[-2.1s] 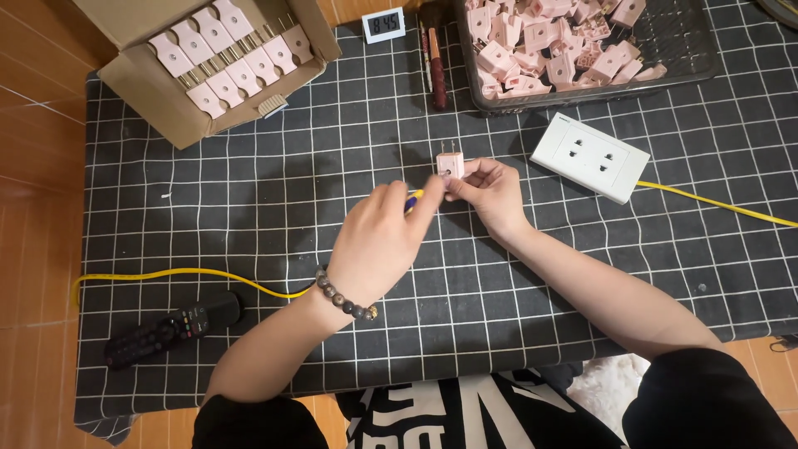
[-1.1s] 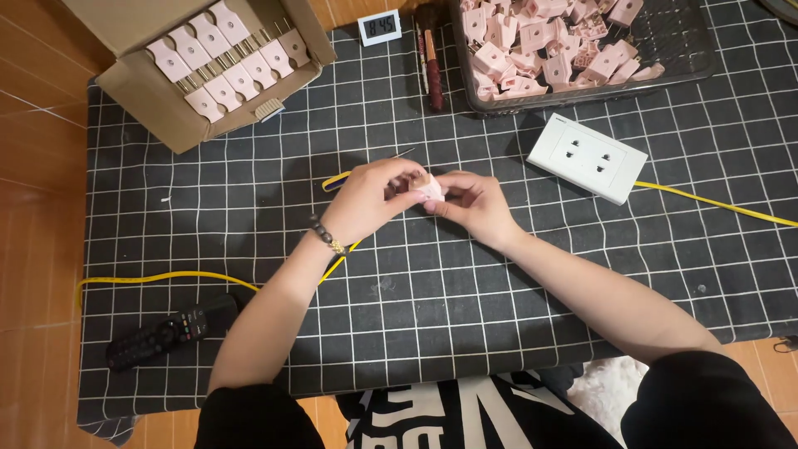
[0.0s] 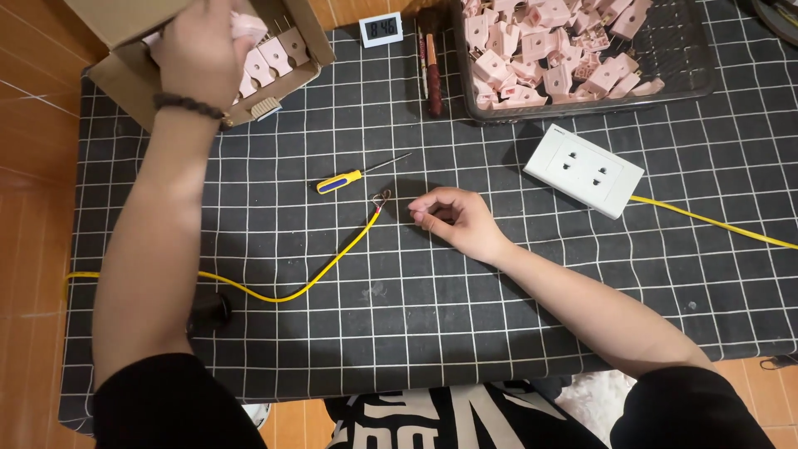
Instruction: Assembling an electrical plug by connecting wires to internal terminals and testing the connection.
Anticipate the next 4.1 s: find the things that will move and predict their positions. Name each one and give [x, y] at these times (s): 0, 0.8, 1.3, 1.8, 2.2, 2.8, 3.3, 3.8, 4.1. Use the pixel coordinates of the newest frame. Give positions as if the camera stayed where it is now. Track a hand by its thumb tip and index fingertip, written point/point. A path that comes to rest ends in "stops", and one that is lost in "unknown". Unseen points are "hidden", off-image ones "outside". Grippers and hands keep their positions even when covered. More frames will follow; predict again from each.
left hand: [249, 41]/[226, 16] [254, 31]/[258, 18] [329, 94]/[322, 84] [332, 216]/[343, 185] [335, 214]/[343, 182] stops
right hand: [416, 218]/[411, 210] [416, 222]/[408, 215] [414, 223]/[407, 216] [571, 51]/[565, 32] [581, 79]/[580, 37] [571, 88]/[581, 34] [595, 23]/[603, 19] [560, 90]/[573, 83] [566, 89]/[608, 72]

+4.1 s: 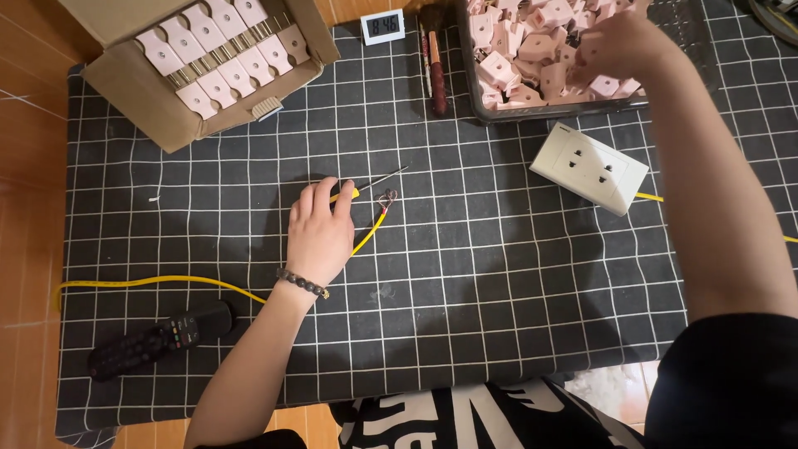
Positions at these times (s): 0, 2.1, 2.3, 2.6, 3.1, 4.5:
right hand: [568, 86]/[610, 69] [616, 53]/[642, 43] [624, 51]/[645, 39] [634, 47]/[656, 37] [548, 125]/[541, 112] [574, 40]/[574, 34]

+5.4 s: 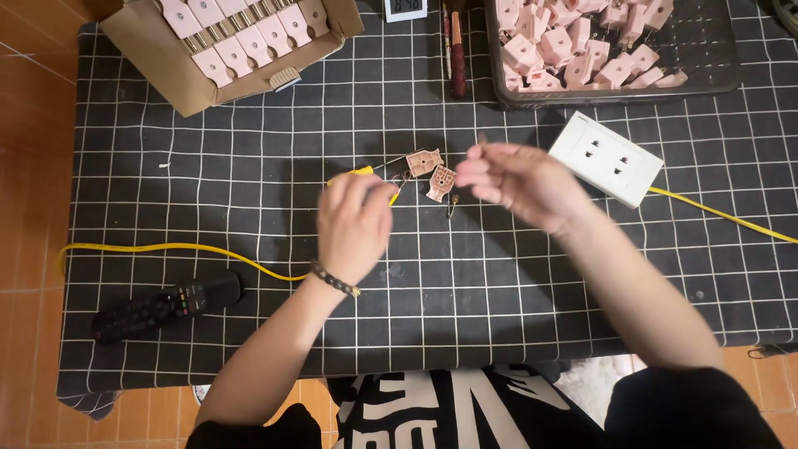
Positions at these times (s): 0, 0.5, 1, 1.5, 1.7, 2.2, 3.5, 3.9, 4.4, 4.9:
yellow and blue screwdriver: [364, 172] [386, 180] [395, 196] [401, 207] [401, 208] [398, 206] [395, 208] [392, 199] [384, 197] [329, 160]
brass plug pin: [481, 143] [492, 154] [479, 165] [473, 171] [471, 176] [470, 174] [461, 177] [460, 177] [466, 168] [468, 164]
left hand: [379, 202]/[391, 191] [347, 180]/[364, 162] [388, 206]/[379, 191] [401, 220]/[404, 206] [401, 222]/[403, 208] [395, 219]/[397, 207] [393, 208]/[392, 199] [387, 204]/[393, 191] [383, 199]/[385, 182] [394, 199]/[384, 191]
right hand: [491, 148]/[469, 153] [491, 160]/[480, 150] [483, 164]/[472, 156] [475, 171]/[467, 162] [474, 174]/[467, 167] [472, 176]/[465, 169] [460, 179]/[456, 174] [460, 179]/[455, 173] [469, 167]/[463, 159] [473, 162]/[466, 154]

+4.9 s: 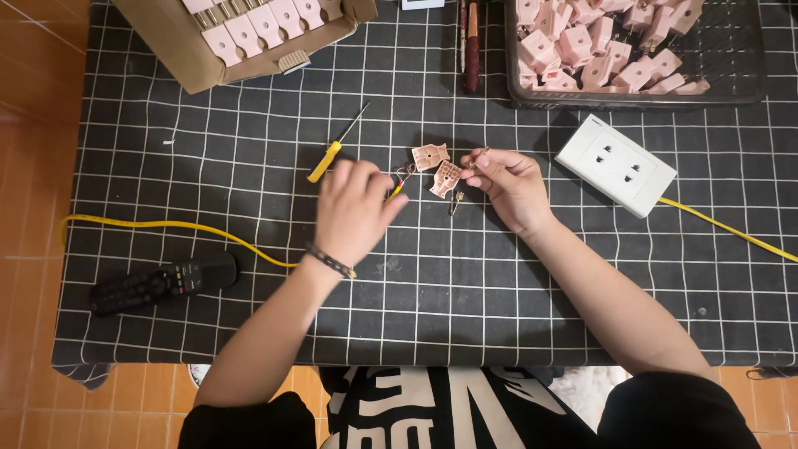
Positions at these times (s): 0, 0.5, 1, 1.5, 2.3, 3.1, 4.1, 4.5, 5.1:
yellow and blue screwdriver: [333, 150] [333, 150] [333, 150] [333, 150] [333, 150] [333, 150] [374, 189] [376, 193] [374, 197]
yellow cable: [199, 227] [204, 214] [203, 215] [201, 215] [198, 220] [196, 217] [200, 200] [205, 199] [203, 205]
brass plug pin: [474, 162] [457, 180] [438, 202] [433, 207] [434, 214] [437, 200] [457, 182] [453, 185] [449, 189]
left hand: [396, 192]/[386, 184] [418, 207]/[420, 190] [423, 214]/[426, 212] [425, 217]/[421, 217] [426, 211]/[429, 203] [399, 187]/[397, 177] [376, 188]/[381, 182] [373, 189]/[376, 188] [372, 197]/[383, 179]
right hand: [480, 160]/[473, 151] [459, 179]/[457, 172] [446, 195]/[442, 192] [438, 209]/[437, 200] [431, 217]/[431, 212] [441, 200]/[440, 193] [456, 181]/[457, 173] [453, 184]/[454, 177] [449, 191]/[452, 185]

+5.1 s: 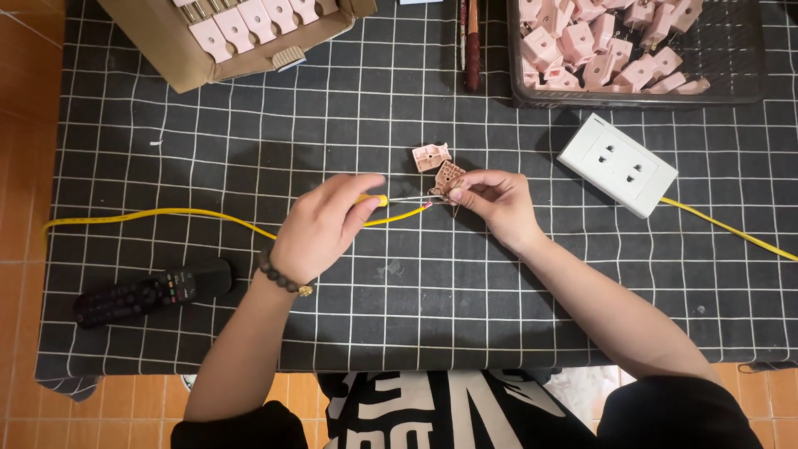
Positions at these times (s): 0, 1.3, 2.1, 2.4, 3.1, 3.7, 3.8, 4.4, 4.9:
yellow and blue screwdriver: [378, 201] [384, 203] [406, 223] [418, 231] [404, 208] [398, 207] [397, 207] [395, 203] [389, 192]
brass plug pin: [451, 191] [440, 197] [457, 208] [463, 219] hidden hidden hidden hidden hidden
left hand: [376, 201]/[387, 183] [405, 206]/[391, 200] [420, 220]/[425, 211] [426, 231]/[430, 219] [406, 215]/[410, 199] [398, 213]/[411, 198] [398, 211]/[410, 197] [396, 209]/[403, 198] [390, 199]/[392, 180]
right hand: [452, 192]/[454, 186] [454, 201]/[454, 195] [459, 208]/[456, 199] [465, 187]/[466, 181] [484, 167]/[477, 164] [475, 178]/[468, 175] [473, 179]/[468, 177] [466, 186]/[466, 188] [479, 169]/[473, 163]

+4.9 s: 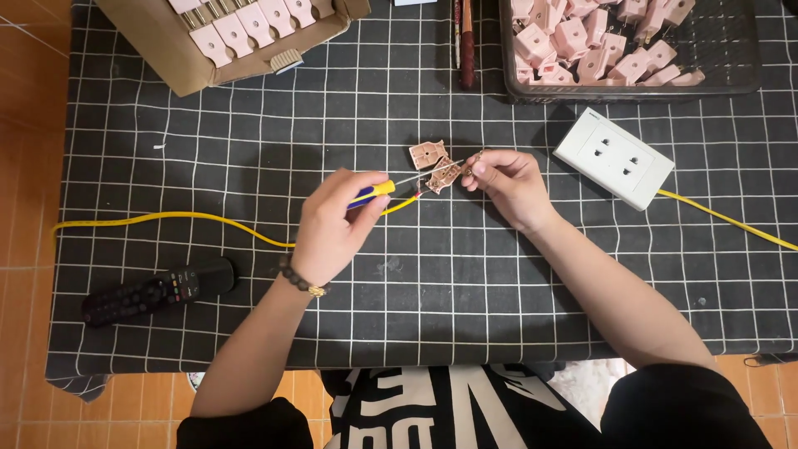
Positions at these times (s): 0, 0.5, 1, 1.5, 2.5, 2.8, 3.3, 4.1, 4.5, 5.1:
yellow and blue screwdriver: [384, 188] [392, 195] [395, 198] [395, 198] [387, 193] [388, 195] [359, 161] [353, 164] stops
brass plug pin: [471, 163] [470, 170] [467, 174] [465, 175] [464, 170] [463, 172] [463, 166] [444, 191] [439, 192] [449, 192]
left hand: [386, 195]/[387, 177] [388, 202]/[396, 187] [387, 202]/[397, 194] [386, 207]/[400, 199] [385, 200]/[392, 182] [389, 197]/[391, 185] [376, 173]/[369, 166] [417, 207]/[429, 197] [414, 206]/[427, 198] [414, 212]/[429, 202]
right hand: [475, 165]/[469, 159] [472, 169]/[465, 166] [470, 172]/[464, 170] [467, 176]/[462, 174] [462, 172]/[459, 171] [462, 173]/[460, 173] [460, 166]/[460, 163] [445, 181]/[442, 180] [441, 193]/[439, 185] [450, 187]/[448, 180]

